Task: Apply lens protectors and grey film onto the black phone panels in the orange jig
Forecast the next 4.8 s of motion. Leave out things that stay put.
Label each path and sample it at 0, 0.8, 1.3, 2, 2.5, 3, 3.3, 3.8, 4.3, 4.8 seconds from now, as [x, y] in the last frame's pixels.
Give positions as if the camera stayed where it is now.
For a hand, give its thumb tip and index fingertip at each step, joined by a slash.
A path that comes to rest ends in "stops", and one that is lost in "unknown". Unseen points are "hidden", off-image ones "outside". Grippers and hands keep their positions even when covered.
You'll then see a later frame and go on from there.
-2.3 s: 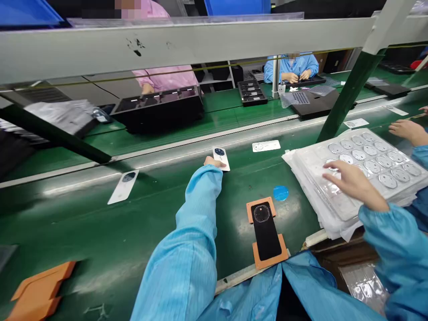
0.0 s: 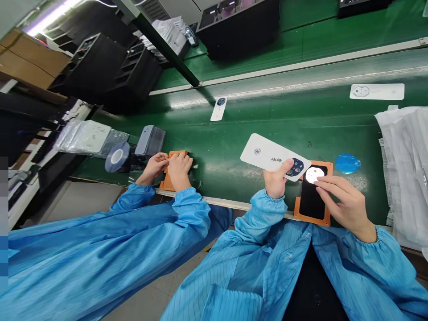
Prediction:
white phone back cover: [276, 157] [311, 172] [308, 175] [314, 172] [313, 175] [281, 152] [311, 186] [316, 190] stops
left hand: [294, 158]/[288, 154] [311, 180]/[325, 166] unknown
right hand: [320, 190]/[313, 185] [325, 173]/[321, 174] [324, 173]/[322, 174] [327, 173]/[322, 174] [326, 172]/[322, 174] [358, 160]/[364, 170] [345, 181]/[342, 172] [333, 190]/[321, 184] [326, 192]/[315, 175] [326, 198]/[316, 179]

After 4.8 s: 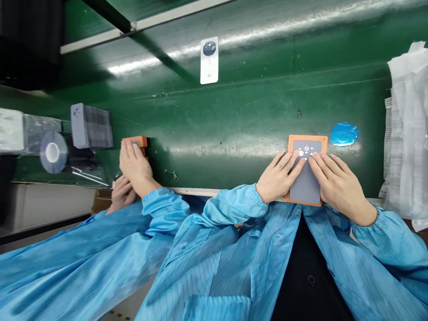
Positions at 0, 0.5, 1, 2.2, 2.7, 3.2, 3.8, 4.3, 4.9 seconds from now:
white phone back cover: [306, 171] [305, 173] [346, 177] outside stops
white phone back cover: [209, 61] [209, 61] [209, 61] hidden [262, 38] [251, 147] [248, 143] [257, 144] [291, 152]
round lens protector: hidden hidden hidden hidden outside outside [306, 152] [305, 153] hidden
left hand: [293, 176]/[304, 160] [291, 178]/[303, 162] [306, 168]/[302, 146] unknown
right hand: [318, 178]/[308, 159] [320, 181]/[309, 162] [345, 178]/[337, 171] unknown

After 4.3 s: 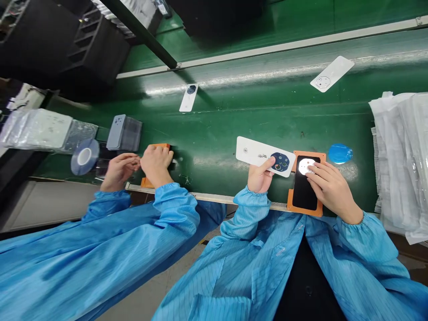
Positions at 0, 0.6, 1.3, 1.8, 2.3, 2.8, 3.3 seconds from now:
white phone back cover: [265, 157] [296, 164] [310, 169] [307, 163] [302, 174] [310, 183] [308, 183]
round lens protector: [307, 166] hidden hidden hidden [307, 86] stops
left hand: [277, 158]/[270, 149] [295, 165]/[302, 164] [313, 175]/[319, 162] [302, 164]/[304, 159] [301, 175]/[305, 165] [302, 183]/[313, 180] [294, 182]/[308, 172]
right hand: [312, 180]/[306, 176] [311, 171]/[309, 169] [319, 166]/[313, 165] [326, 162]/[323, 165] [346, 171]/[345, 163] [323, 189]/[309, 177] [318, 185]/[309, 167]

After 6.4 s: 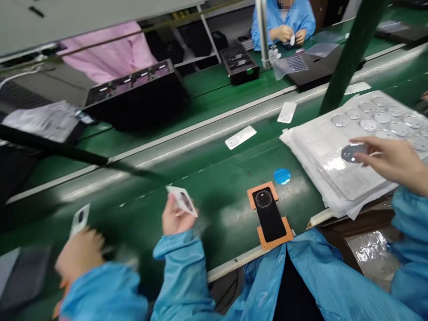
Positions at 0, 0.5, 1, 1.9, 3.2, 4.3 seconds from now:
white phone back cover: hidden [217, 212] [221, 208] [251, 207] [238, 200] [269, 213]
round lens protector: [353, 153] [263, 198] [262, 198] hidden [259, 199] hidden
right hand: [349, 154]/[350, 144] [270, 205]/[262, 205] [268, 207]/[264, 206] [261, 201]/[259, 202] [289, 174]/[293, 179] [278, 210]/[264, 199]

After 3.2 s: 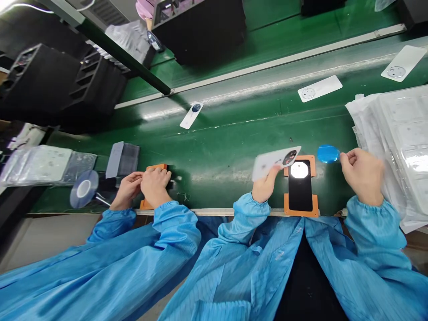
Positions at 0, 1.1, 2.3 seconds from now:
white phone back cover: [276, 162] [299, 185] [350, 179]
left hand: [281, 166]/[283, 159] [290, 187]/[298, 178] [314, 181]/[310, 183]
right hand: [340, 155]/[343, 162] [311, 187]/[300, 171] [354, 179]/[360, 175]

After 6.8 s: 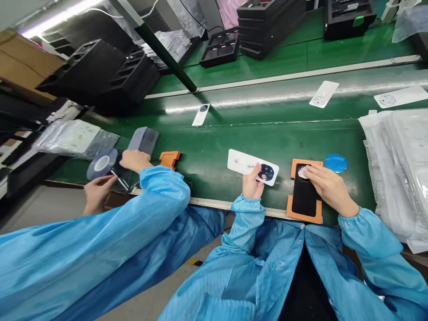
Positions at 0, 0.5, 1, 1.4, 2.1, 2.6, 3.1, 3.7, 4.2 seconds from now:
white phone back cover: [253, 167] [261, 162] [264, 161] [266, 166] [299, 175] [307, 174] [278, 158] [307, 187] [307, 187]
left hand: [260, 161]/[257, 163] [268, 161]/[264, 158] [275, 161]/[271, 159] [279, 165]/[273, 166] [299, 179]/[306, 172] [307, 184]/[311, 170] [274, 158]/[274, 152] [298, 188]/[310, 181] [296, 184]/[304, 177]
right hand: [311, 178]/[302, 174] [315, 179]/[298, 174] [314, 183]/[300, 177] [320, 181]/[303, 178] [312, 173]/[308, 175] [313, 171]/[310, 173] [345, 165]/[348, 171] [322, 191]/[309, 178] [321, 187]/[306, 174]

